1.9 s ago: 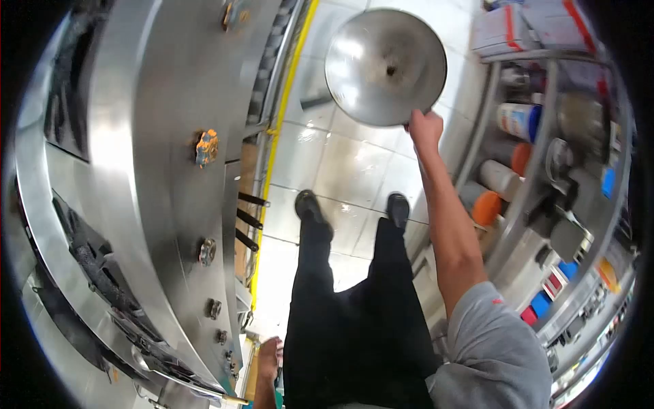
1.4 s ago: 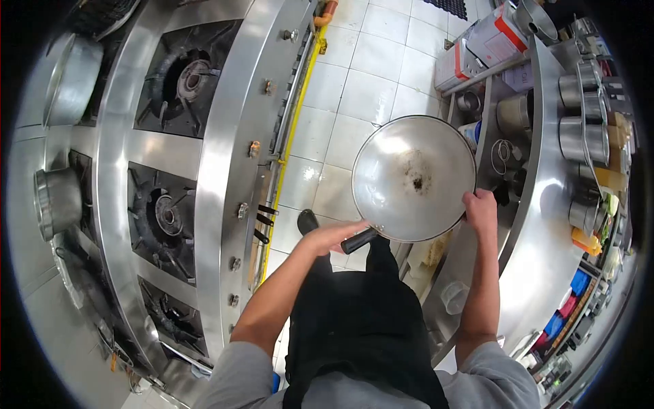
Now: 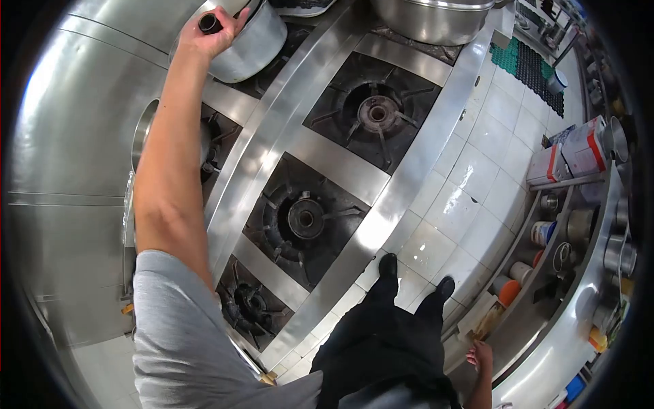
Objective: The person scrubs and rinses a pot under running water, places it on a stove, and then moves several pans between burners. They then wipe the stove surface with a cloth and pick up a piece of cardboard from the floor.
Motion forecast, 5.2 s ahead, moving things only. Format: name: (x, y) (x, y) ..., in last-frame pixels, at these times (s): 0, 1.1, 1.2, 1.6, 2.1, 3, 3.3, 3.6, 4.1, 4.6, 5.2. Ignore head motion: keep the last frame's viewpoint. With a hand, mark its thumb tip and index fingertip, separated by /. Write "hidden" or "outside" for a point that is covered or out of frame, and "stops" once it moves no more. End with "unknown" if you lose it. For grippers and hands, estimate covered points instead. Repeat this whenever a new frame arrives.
red frying pan: hidden hidden (373, 227) (373, 227) (368, 217) (396, 230) (422, 242) (435, 243) (400, 242) (421, 244) (478, 259)
silver frying pan with black handle: hidden hidden hidden (347, 227) (352, 226) (345, 231) (341, 218) (336, 219) (346, 223) (345, 222) (401, 252)
yellow-green frying pan: hidden hidden hidden (380, 228) (380, 228) (380, 228) (380, 228) (380, 228) (380, 228) (375, 226) (430, 255)
left hand: (216, 11)/(237, 15) (361, 286)/(361, 293) (354, 285)/(354, 292) (353, 251)/(343, 254) (355, 266)/(353, 269) (345, 260)/(343, 263) (345, 253)/(333, 256) (349, 256)/(331, 254) (355, 247)/(352, 252) (348, 231)/(366, 227) (407, 272)/(411, 277)
right hand: (475, 341)/(472, 343) (447, 292)/(444, 295) (444, 286)/(440, 290) (399, 250)/(399, 250) (362, 243)/(369, 243) (406, 270)/(406, 264) (435, 284)/(437, 277) (447, 280)/(449, 274) (422, 278)/(423, 274) (436, 283)/(438, 277) (469, 309)/(471, 307)

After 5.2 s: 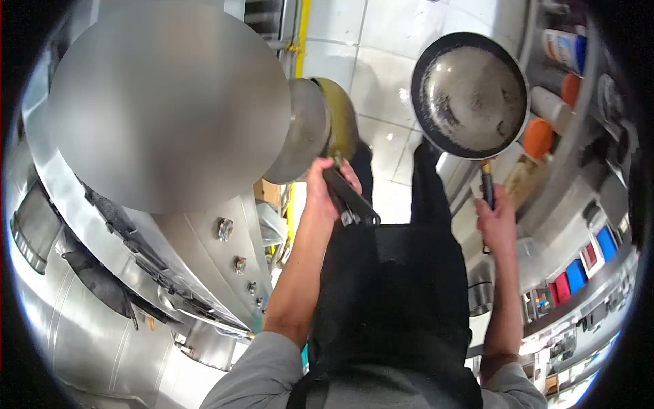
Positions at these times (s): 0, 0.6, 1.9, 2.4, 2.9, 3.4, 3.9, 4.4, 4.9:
left hand: (329, 159)/(343, 163) outside unknown

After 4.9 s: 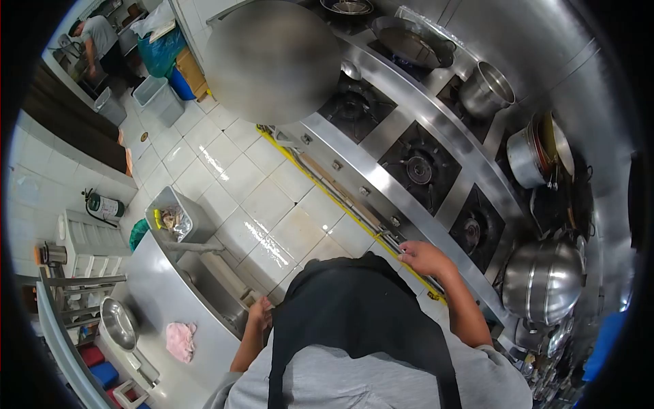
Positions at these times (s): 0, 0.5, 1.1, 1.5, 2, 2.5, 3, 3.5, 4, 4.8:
grey cloth: hidden (286, 77) (286, 77) (283, 74) (319, 78) (457, 165) (497, 170) (505, 215) (452, 196) (422, 120)
long steel ladle with wooden grip: (345, 72) (345, 72) (345, 72) (345, 72) (297, 91) (323, 95) (357, 120) (424, 144) (415, 135) (295, 161)
left hand: (262, 295)/(268, 297) (241, 269)/(245, 272) (257, 198)/(254, 200) (260, 94)/(256, 86) (260, 112)/(261, 103) (264, 141)/(260, 140) (278, 176)/(268, 174) (353, 192)/(349, 190) (351, 184)/(347, 182) (270, 246)/(263, 247)
right hand: (400, 259)/(403, 248) (403, 226)/(405, 219) (339, 166)/(339, 153) (270, 81)/(273, 74) (337, 66)/(330, 64) (475, 165)/(470, 158) (494, 171)/(496, 172) (503, 212)/(506, 212) (450, 202)/(454, 194) (423, 120)/(423, 120)

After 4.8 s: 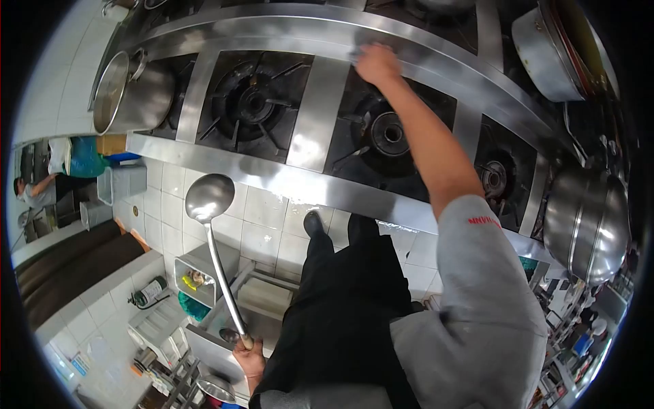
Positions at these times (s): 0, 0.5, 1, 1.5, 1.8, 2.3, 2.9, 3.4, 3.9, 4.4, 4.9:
grey cloth: (363, 55) (392, 197) (463, 210) (456, 210) stops
long steel ladle with wooden grip: (221, 271) (217, 242) (258, 197) (323, 151) (460, 249) (584, 297) hidden hidden hidden hidden hidden
left hand: (259, 339)/(254, 346) (244, 310)/(239, 318) (248, 286)/(240, 293) (293, 283)/(278, 266) (273, 293)/(274, 281) (251, 267)/(255, 260) (247, 276)/(252, 272) (268, 271)/(277, 268) (276, 274)/(283, 269) (318, 308)/(326, 308) (311, 311)/(318, 312)
right hand: (363, 58)/(364, 55) (385, 215)/(388, 204) (475, 204)/(478, 194) (266, 253)/(278, 235) (429, 292)/(429, 300) (494, 332)/(514, 307) unknown

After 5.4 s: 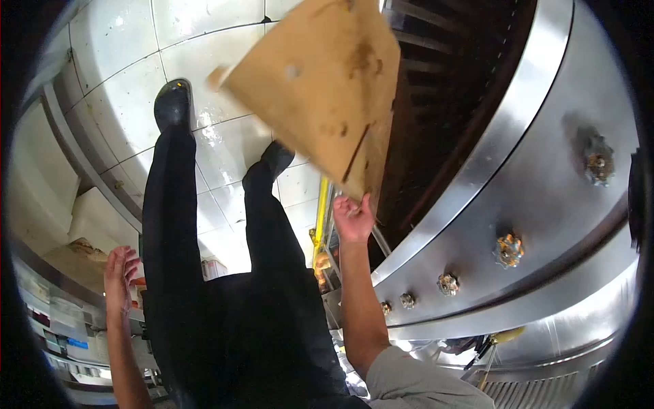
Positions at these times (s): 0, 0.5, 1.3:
stained cardboard sheet: (322, 92) (77, 361) hidden
left hand: (118, 250)/(129, 248) (127, 345)/(124, 295) unknown
right hand: (368, 196)/(360, 189) (288, 259)/(277, 244) unknown

